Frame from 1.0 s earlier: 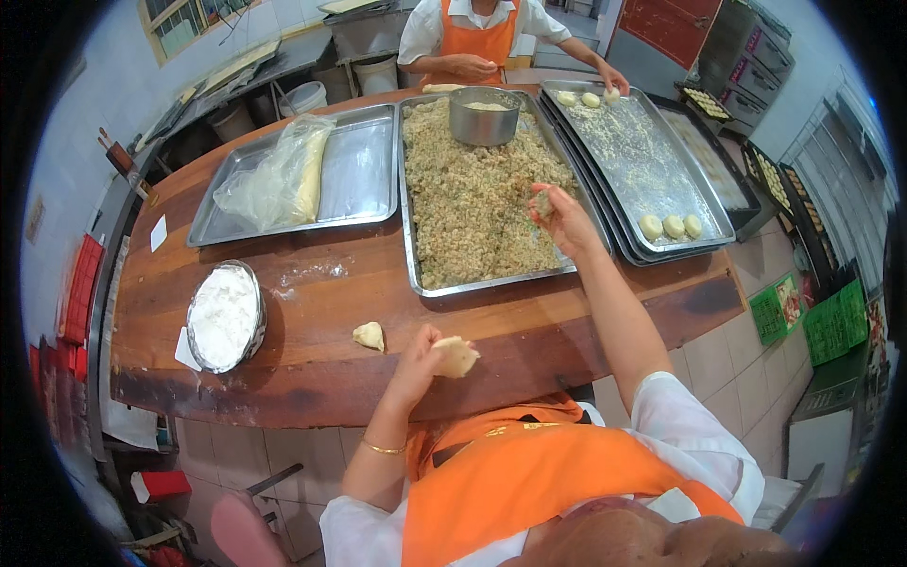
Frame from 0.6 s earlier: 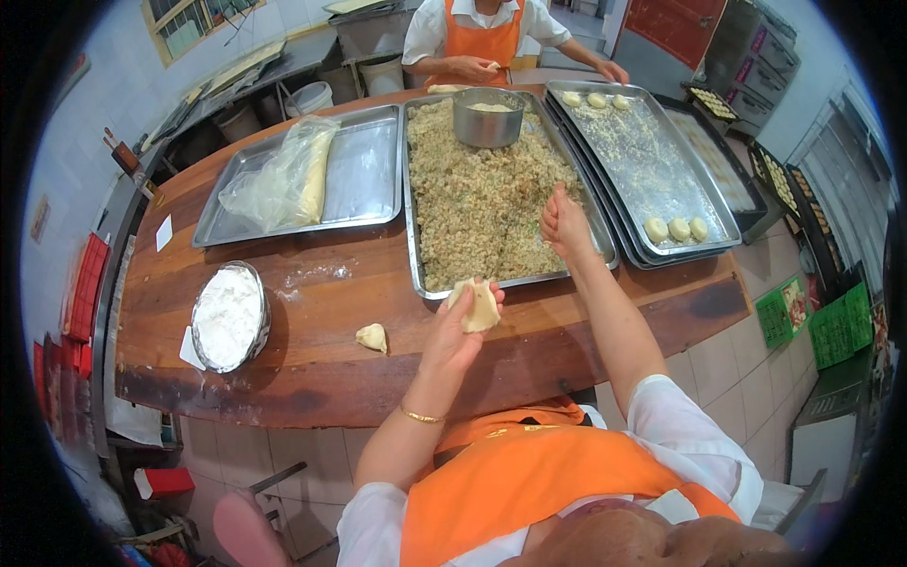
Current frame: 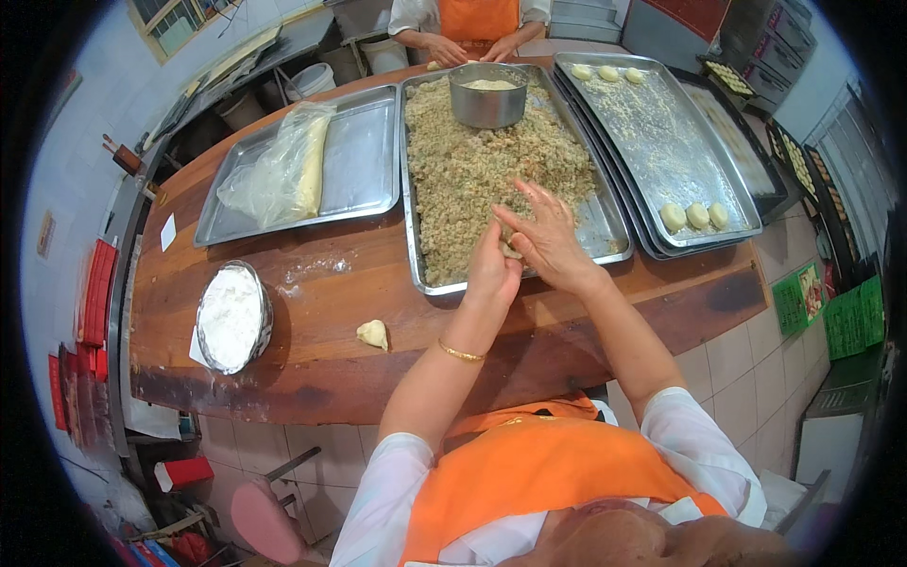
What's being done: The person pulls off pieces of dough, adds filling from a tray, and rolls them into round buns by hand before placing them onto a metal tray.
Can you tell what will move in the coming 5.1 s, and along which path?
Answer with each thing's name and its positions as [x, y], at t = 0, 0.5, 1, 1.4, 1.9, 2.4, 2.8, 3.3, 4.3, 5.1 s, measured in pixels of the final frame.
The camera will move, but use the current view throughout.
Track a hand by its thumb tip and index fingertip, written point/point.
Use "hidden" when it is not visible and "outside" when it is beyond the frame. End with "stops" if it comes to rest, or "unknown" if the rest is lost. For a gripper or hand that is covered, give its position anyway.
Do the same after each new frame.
dough wrapper shaped into a bun: [509, 248] [497, 224] [496, 228] [498, 247] [499, 259] [491, 283] [495, 305] [515, 304] [532, 324] [531, 331]
portion of brown filling: hidden hidden [502, 225] [501, 244] hidden hidden hidden [516, 302] hidden hidden
left hand: [490, 215]/[509, 206] [497, 217]/[504, 209] [465, 202]/[508, 197] [468, 216]/[485, 219] [476, 226]/[497, 230] [465, 255]/[487, 262] [476, 273]/[495, 276] [477, 277]/[519, 264] [494, 317]/[523, 290] [515, 327]/[527, 291]
right hand: [514, 236]/[509, 213] [513, 242]/[511, 223] [516, 231]/[517, 214] [516, 232]/[513, 182] [499, 257]/[496, 225] [490, 286]/[483, 251] [489, 312]/[470, 265] [482, 331]/[481, 279] [510, 329]/[474, 312] [530, 312]/[488, 324]

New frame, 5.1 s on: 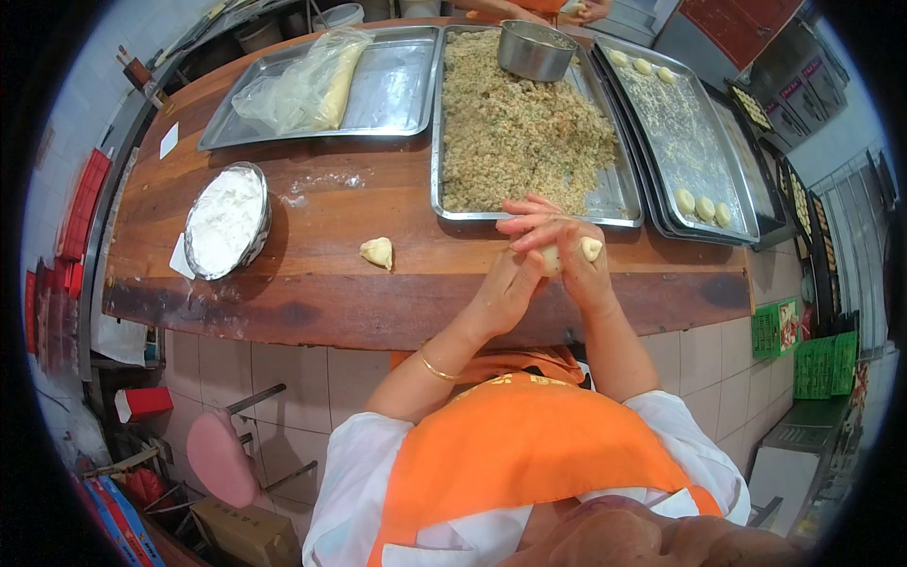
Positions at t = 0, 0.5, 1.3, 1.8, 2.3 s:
dough wrapper shaped into a bun: [557, 257] [550, 252] [547, 255] [542, 264] [514, 249]
left hand: [545, 248]/[554, 222] [542, 252]/[559, 219] [544, 258]/[549, 228] [543, 262]/[540, 235] [507, 237]/[517, 229]
right hand: [566, 231]/[514, 245] [588, 215]/[518, 230] [589, 218]/[515, 240] [574, 224]/[505, 236] [540, 240]/[544, 231]

